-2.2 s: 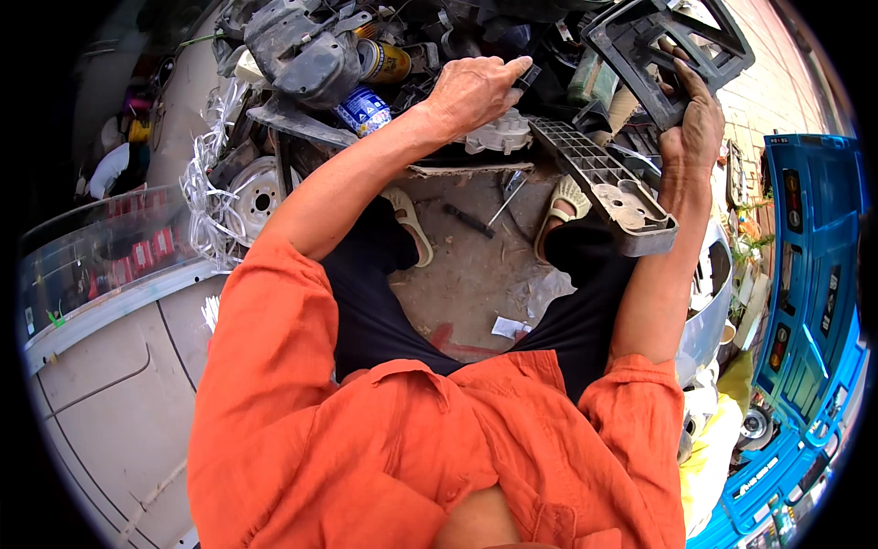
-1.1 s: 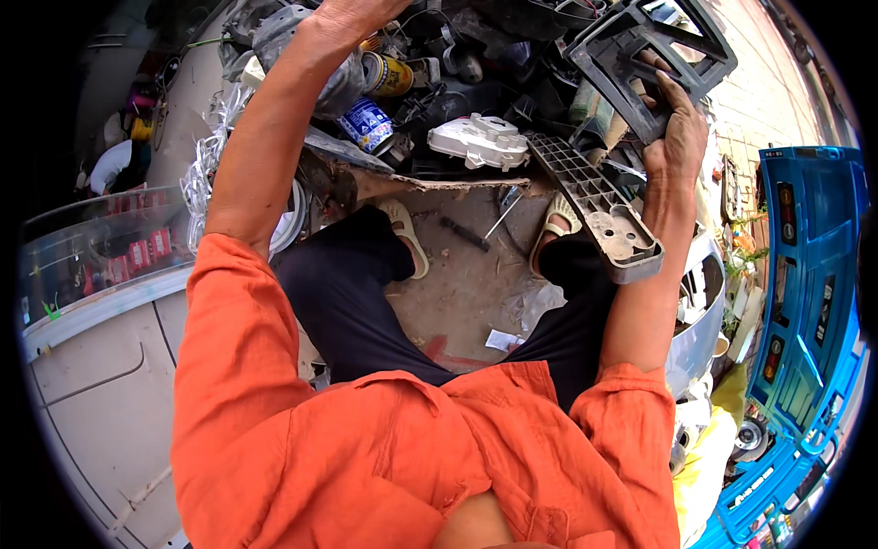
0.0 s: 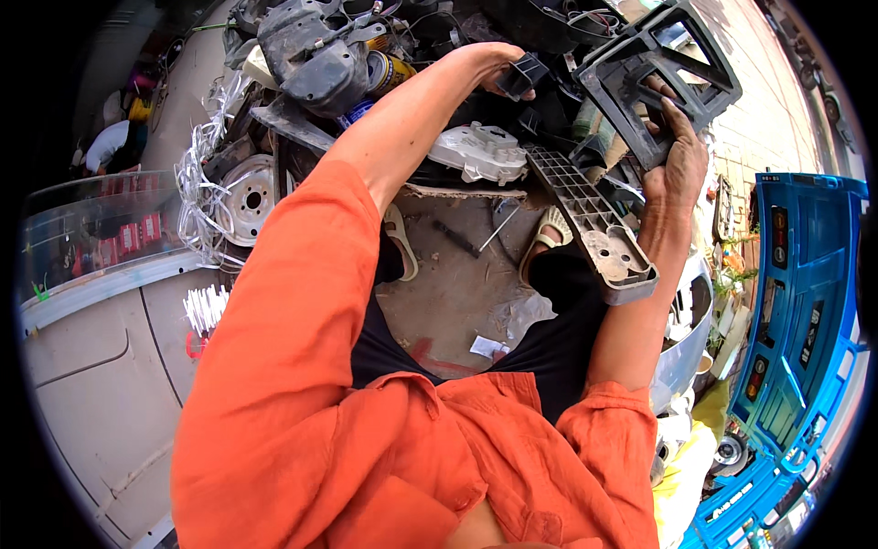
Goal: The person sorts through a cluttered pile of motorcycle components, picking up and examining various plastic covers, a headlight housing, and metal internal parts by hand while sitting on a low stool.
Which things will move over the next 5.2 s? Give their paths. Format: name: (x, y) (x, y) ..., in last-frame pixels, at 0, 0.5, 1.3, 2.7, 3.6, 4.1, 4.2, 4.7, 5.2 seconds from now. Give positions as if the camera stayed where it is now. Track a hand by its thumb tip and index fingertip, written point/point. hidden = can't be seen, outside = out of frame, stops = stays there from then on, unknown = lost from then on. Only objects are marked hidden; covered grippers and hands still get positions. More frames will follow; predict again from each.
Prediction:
dark plastic open-frame tray: (658, 82) (675, 78) (647, 72) (390, 85) (406, 103) (406, 108) (415, 104) (424, 114) (424, 120)
small black ribbed plastic piece: (521, 77) (532, 105) hidden hidden hidden hidden hidden hidden hidden
left hand: (527, 98)/(515, 92) (526, 88)/(533, 92) (555, 138)/(536, 104) (376, 111)/(384, 98) (376, 123)/(370, 95) (377, 131)/(365, 110) (383, 134)/(370, 110) (386, 133)/(370, 95) (388, 139)/(368, 95)
right hand: (671, 100)/(674, 91) (662, 92)/(665, 82) (659, 90)/(659, 80) outside outside outside outside outside outside

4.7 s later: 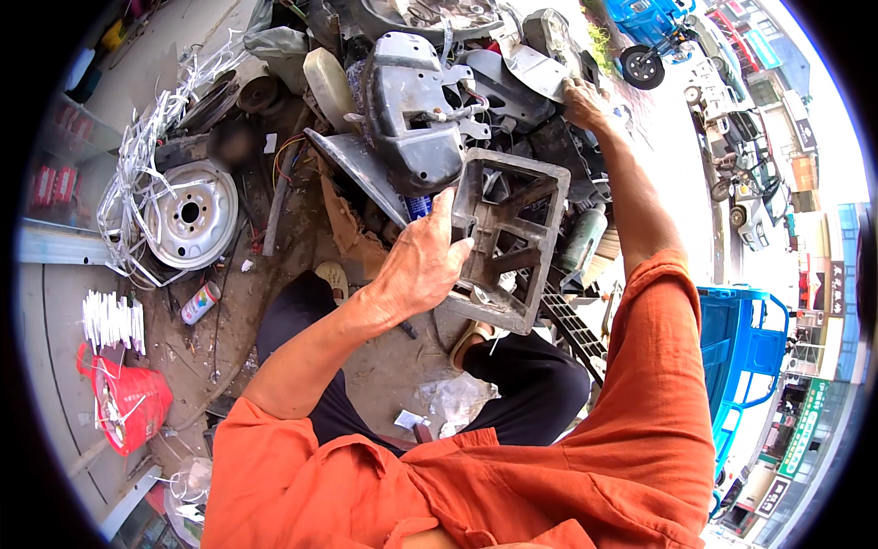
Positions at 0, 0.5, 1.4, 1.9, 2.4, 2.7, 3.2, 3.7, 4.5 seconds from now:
silver-white plastic panel: (538, 70) (571, 67) (582, 122) (582, 122) (582, 122) (582, 122) (582, 122) (582, 122) hidden
black SYKEE plastic casing: (565, 154) (565, 154) (561, 151) (617, 176) (646, 171) (666, 197) (678, 223) (649, 206) (646, 196)
right hand: (569, 110)/(567, 85) (622, 77)/(616, 78) (570, 187)/(581, 146) (638, 191)/(639, 147) (683, 133)/(682, 135) (728, 145)/(727, 155) (736, 167)/(739, 175) (707, 183)/(712, 193) (723, 193)/(716, 199)

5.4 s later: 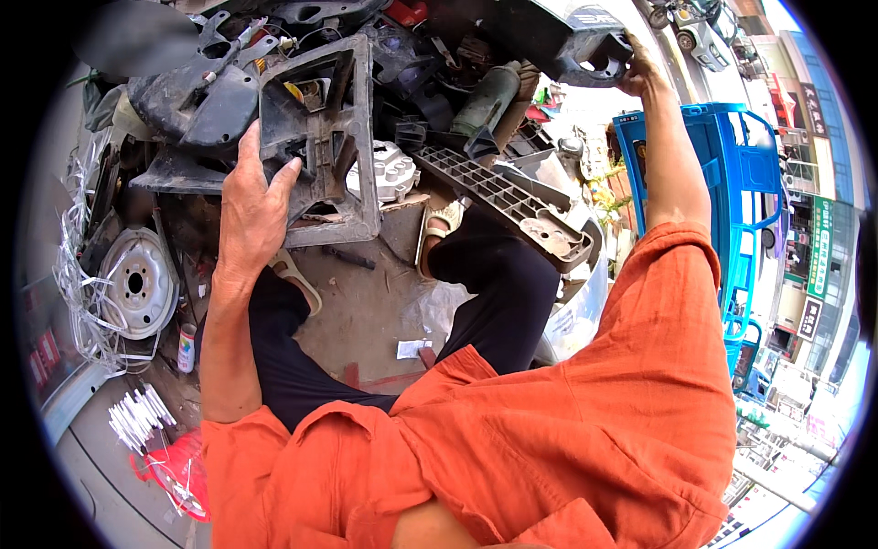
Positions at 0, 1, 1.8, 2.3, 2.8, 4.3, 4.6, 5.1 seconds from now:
dark plastic open-frame tray: (321, 141) (318, 138) (290, 107) (251, 91) (334, 122) (368, 80) (325, 83) (320, 78)
dark plastic frame with triangular feet: hidden hidden hidden hidden hidden (488, 44) (438, 32) (466, 36)
black SYKEE plastic casing: (562, 36) (651, 86) (659, 299) (588, 288) (583, 302) stops
left hand: (293, 160)/(265, 122) (291, 160)/(264, 119) (264, 133)/(259, 118) (249, 127)/(264, 119) (344, 131)/(381, 130) (369, 110)/(371, 102) (335, 111)/(342, 103) (311, 99)/(339, 92)
right hand: (624, 28)/(609, 46) (737, 139)/(733, 133) (637, 340)/(675, 340) (538, 346)/(549, 329) (597, 180)/(595, 161) (536, 27)/(465, 55) (473, 37)/(464, 15) (505, 54)/(482, 34)

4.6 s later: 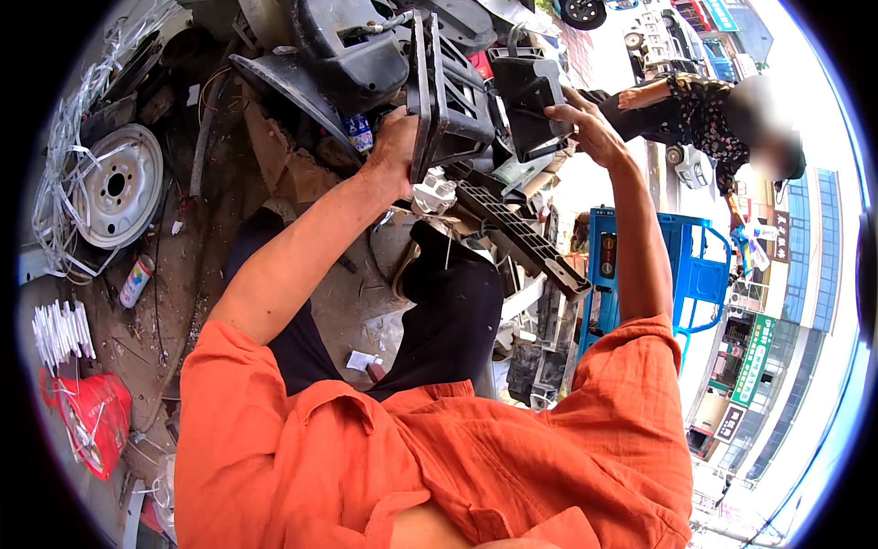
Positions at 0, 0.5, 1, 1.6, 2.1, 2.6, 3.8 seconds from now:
dark plastic open-frame tray: (450, 99) (447, 92) (463, 95) (469, 108) (458, 123) (469, 127) (442, 182)
dark plastic frame with triangular feet: (530, 104) (544, 116) (546, 99) (516, 107) (514, 116) (540, 127) (555, 144)
left hand: (447, 124)/(453, 121) (432, 104)/(453, 111) (454, 116)/(470, 108) (471, 115)/(442, 69) (485, 125)/(462, 71) (474, 97)/(487, 77) (472, 111)/(477, 107)
right hand: (557, 122)/(549, 99) (566, 142)/(555, 120) (579, 117)/(521, 105) (548, 110)/(507, 106) (549, 109)/(531, 101) (558, 124)/(551, 103) (555, 118)/(538, 85)

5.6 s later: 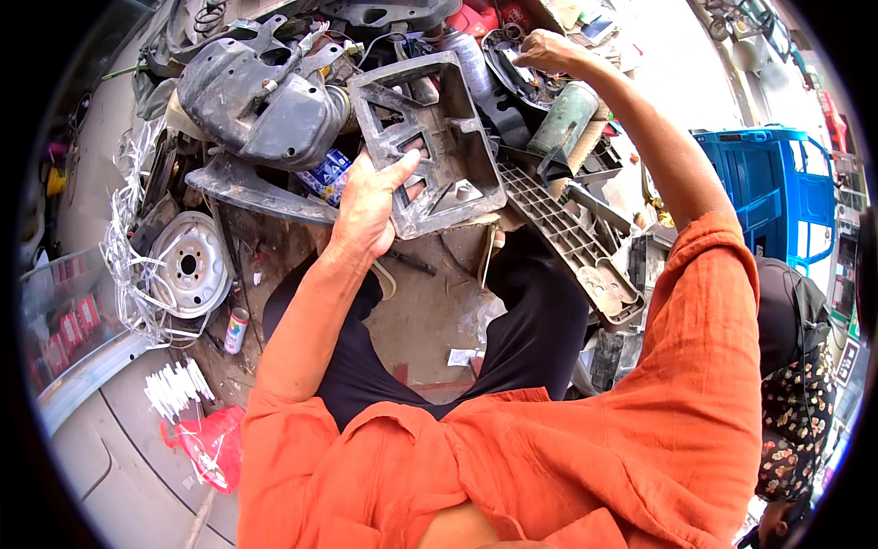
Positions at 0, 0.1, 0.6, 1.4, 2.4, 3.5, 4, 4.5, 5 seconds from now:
dark plastic open-frame tray: (427, 144) (417, 138) (411, 133) (418, 131) (417, 131) (410, 135) (408, 136) (416, 134) (417, 134)
silver spray can: (468, 63) (464, 62) (465, 67) (484, 92) stops
motorcycle headlight housing: (519, 71) (519, 71) (519, 71) (519, 71) (534, 35) (548, 34) (561, 21) (543, 31) (543, 31)
left hand: (414, 154)/(409, 135) (406, 153)/(402, 133) (403, 146)/(398, 129) (411, 143)/(405, 128) (401, 144)/(399, 127) (394, 145)/(399, 129) (391, 147)/(393, 130) (398, 147)/(400, 130) (401, 146)/(402, 127)
right hand: (513, 66)/(520, 53) (483, 76)/(482, 41) (467, 74)/(465, 54) (519, 103)/(514, 92) (562, 12)/(563, 13) (575, 43)/(572, 43) (597, 21)/(594, 20) (511, 34)/(510, 15) (493, 53)/(514, 16)

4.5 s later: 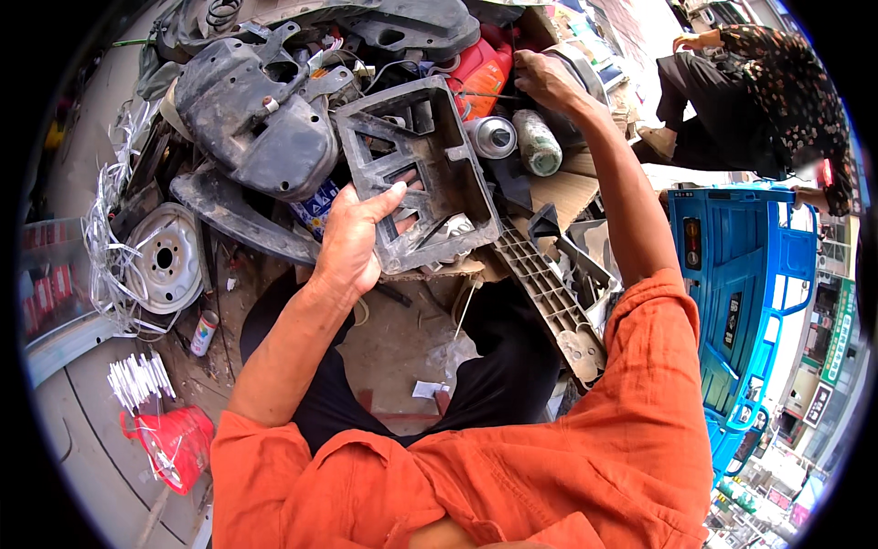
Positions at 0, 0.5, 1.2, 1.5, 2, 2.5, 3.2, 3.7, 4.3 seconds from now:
motorcycle headlight housing: (573, 85) (573, 85) (573, 85) (573, 85) (509, 84) (486, 96) (503, 89) stops
thin black flexible strip: (491, 95) (501, 85) (592, 54) (585, 42) (548, 17) (661, 12) (634, 66) (622, 91) (612, 105)
dusty green bottle: (536, 141) (536, 141) (566, 173) (569, 166) (563, 162) (549, 151) (571, 147) stops
right hand: (525, 78)/(527, 58) (502, 93)/(530, 57) (573, 64)/(570, 66) (576, 37)/(573, 37) outside outside (612, 64)/(610, 61) (606, 87)/(608, 88) (601, 96)/(604, 97)

